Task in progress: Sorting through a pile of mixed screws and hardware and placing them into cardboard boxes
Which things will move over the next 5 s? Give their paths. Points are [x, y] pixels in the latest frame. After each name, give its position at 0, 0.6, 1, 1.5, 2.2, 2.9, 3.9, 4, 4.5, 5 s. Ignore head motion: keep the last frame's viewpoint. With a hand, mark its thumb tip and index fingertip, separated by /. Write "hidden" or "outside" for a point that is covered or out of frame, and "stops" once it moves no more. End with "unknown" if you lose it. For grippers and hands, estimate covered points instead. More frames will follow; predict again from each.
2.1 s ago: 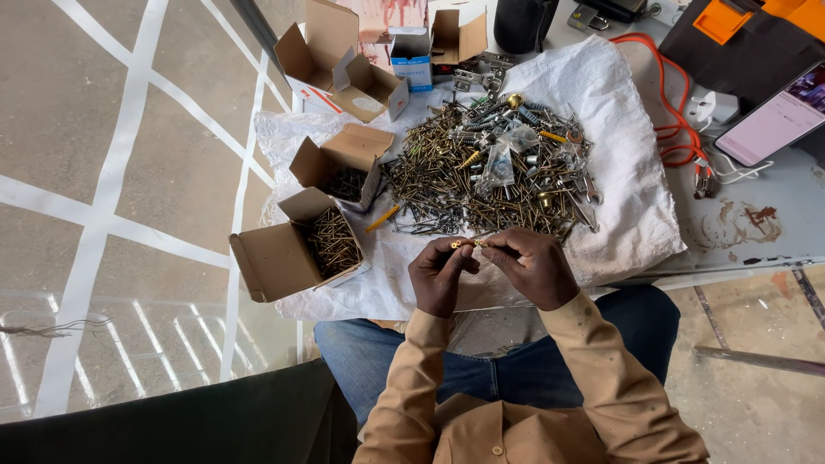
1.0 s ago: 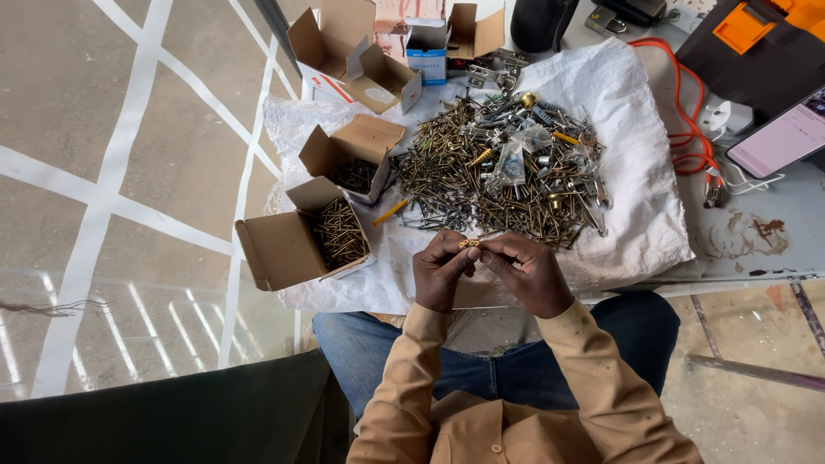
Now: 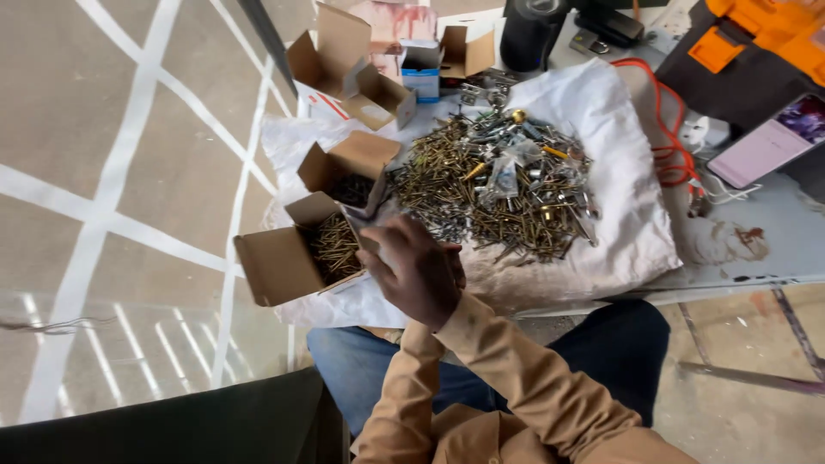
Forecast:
left hand: [446, 245]/[469, 261] [458, 244]/[480, 256] [469, 244]/[482, 254] [483, 253]/[481, 246] [477, 247]/[479, 240] [480, 251]/[480, 242] stops
right hand: [360, 254]/[364, 232] [538, 239]/[548, 235] [531, 223]/[532, 225] [488, 245]/[487, 245] [496, 239]/[494, 240] [537, 224]/[540, 219] [492, 249]/[501, 243] [498, 250]/[506, 244] [480, 255]/[483, 245] [480, 255]/[475, 265]

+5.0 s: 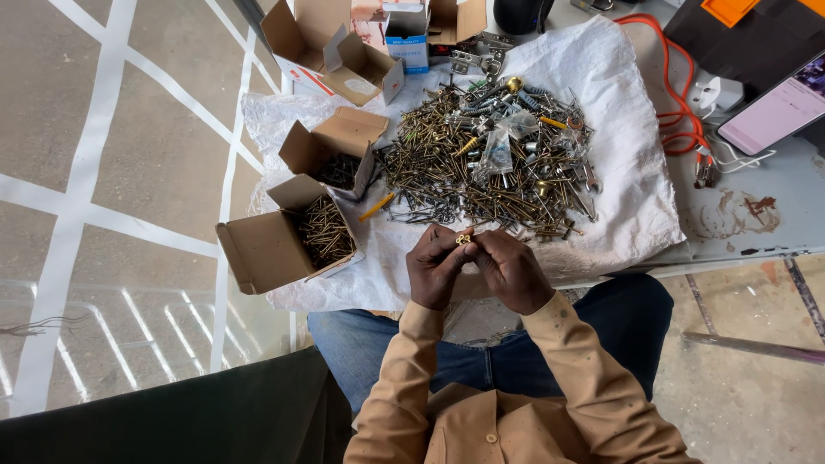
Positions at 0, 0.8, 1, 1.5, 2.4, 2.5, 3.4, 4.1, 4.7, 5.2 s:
left hand: [471, 244]/[464, 228] [468, 242]/[468, 233] [469, 243]/[469, 234] [468, 242]/[467, 232] [469, 239]/[471, 239] [464, 238]/[467, 238] [459, 237]/[464, 233] [469, 243]/[473, 249] [468, 240]/[474, 240] [459, 235]/[459, 224]
right hand: [471, 244]/[467, 254] [523, 219]/[527, 206] [526, 216]/[529, 208] [528, 202]/[526, 199] [488, 228]/[492, 225] [490, 229]/[493, 228] [465, 231]/[466, 229] [465, 231]/[459, 227] [482, 225]/[474, 226] [469, 233]/[463, 227]

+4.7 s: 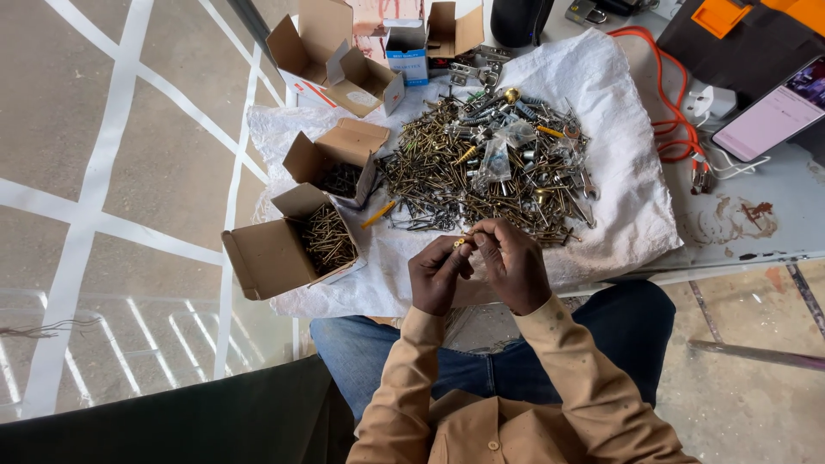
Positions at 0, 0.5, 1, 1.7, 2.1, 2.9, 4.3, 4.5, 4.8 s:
small bunch of brass screws: [462, 240] [453, 236] [450, 234] [446, 235] [449, 236] [414, 237] hidden hidden hidden
left hand: [468, 245]/[474, 245] [459, 240]/[459, 230] [454, 240]/[458, 234] [451, 239]/[452, 227] [452, 242]/[458, 231] [412, 236]/[441, 230] [472, 245]/[488, 251] [484, 246]/[491, 259] [485, 245]/[491, 259]
right hand: [482, 230]/[473, 232] [469, 238]/[463, 232] [465, 236]/[461, 230] [452, 242]/[451, 234] [452, 244]/[454, 255] [416, 230]/[415, 237] [501, 229]/[508, 210] [505, 215]/[507, 202] [549, 200]/[551, 197]

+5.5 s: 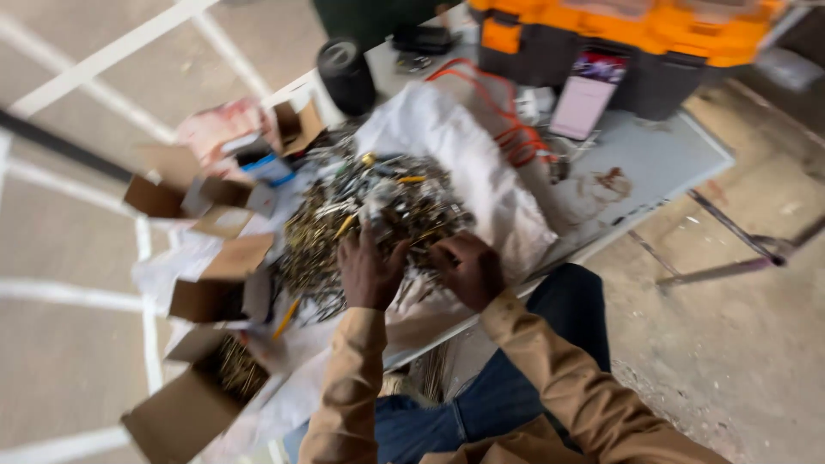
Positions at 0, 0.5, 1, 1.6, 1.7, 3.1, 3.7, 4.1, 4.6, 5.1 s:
small bunch of brass screws: hidden hidden hidden hidden hidden [374, 306] [371, 298] [363, 311] [359, 322] [335, 321]
left hand: [412, 245]/[367, 226] [392, 279]/[377, 266] [344, 283]/[336, 275] [405, 273]/[394, 272] [389, 277]/[382, 279] [369, 313]/[364, 309] [366, 316]/[372, 310] [363, 321]/[352, 310] [368, 324]/[358, 316] [346, 322]/[343, 319]
right hand: [430, 250]/[435, 251] [440, 248]/[439, 250] [432, 250]/[435, 251] [431, 249]/[433, 250] [429, 250]/[433, 250] [372, 307]/[374, 303] [376, 304]/[375, 302] [372, 317]/[367, 312] [362, 326]/[361, 332] [387, 294]/[386, 292]

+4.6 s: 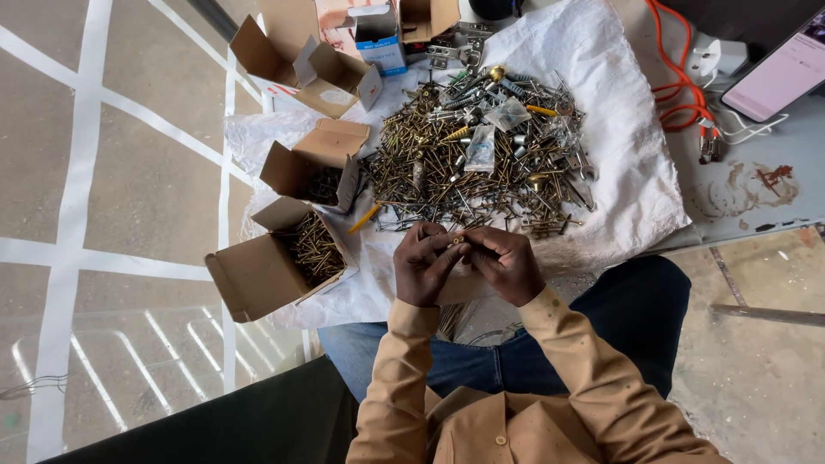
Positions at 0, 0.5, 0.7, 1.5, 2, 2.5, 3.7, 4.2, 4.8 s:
small bunch of brass screws: [458, 240] [433, 231] [435, 230] [434, 236] [439, 230] [429, 230] [433, 230] [438, 233] [443, 234]
left hand: [466, 245]/[459, 233] [445, 236]/[441, 232] [447, 235]/[442, 231] [448, 235]/[442, 229] [449, 237]/[441, 227] [442, 233]/[437, 229] [445, 234]/[439, 230] [451, 236]/[443, 233] [452, 238]/[447, 229]
right hand: [460, 245]/[455, 250] [496, 220]/[495, 218] [504, 209]/[511, 194] [495, 202]/[498, 201] [448, 235]/[450, 230] [498, 215]/[495, 207] [504, 195]/[495, 191] [449, 237]/[448, 232] [450, 241]/[446, 243]

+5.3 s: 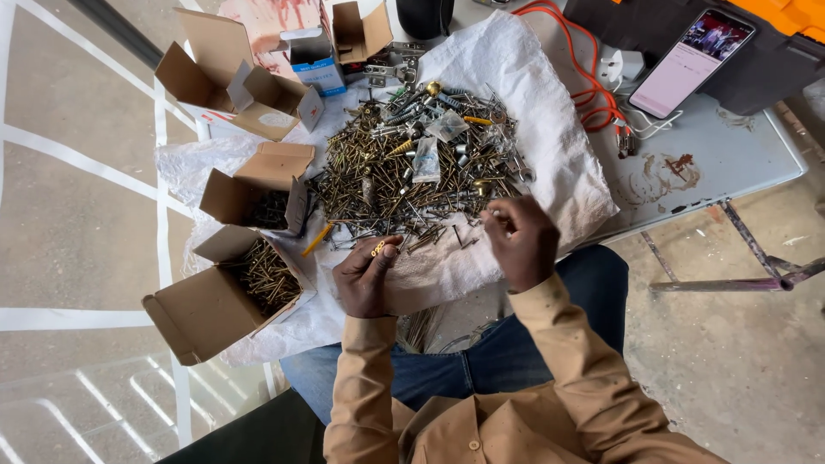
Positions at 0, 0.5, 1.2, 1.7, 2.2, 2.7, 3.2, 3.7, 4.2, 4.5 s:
right hand: [485, 212]/[492, 206] [459, 221]/[454, 214] [403, 256]/[403, 243] [399, 247]/[393, 252] [467, 234]/[468, 227] [495, 230]/[494, 219] [494, 220]/[496, 213] [451, 220]/[448, 209] [470, 206]/[464, 205] [446, 224]/[450, 217]

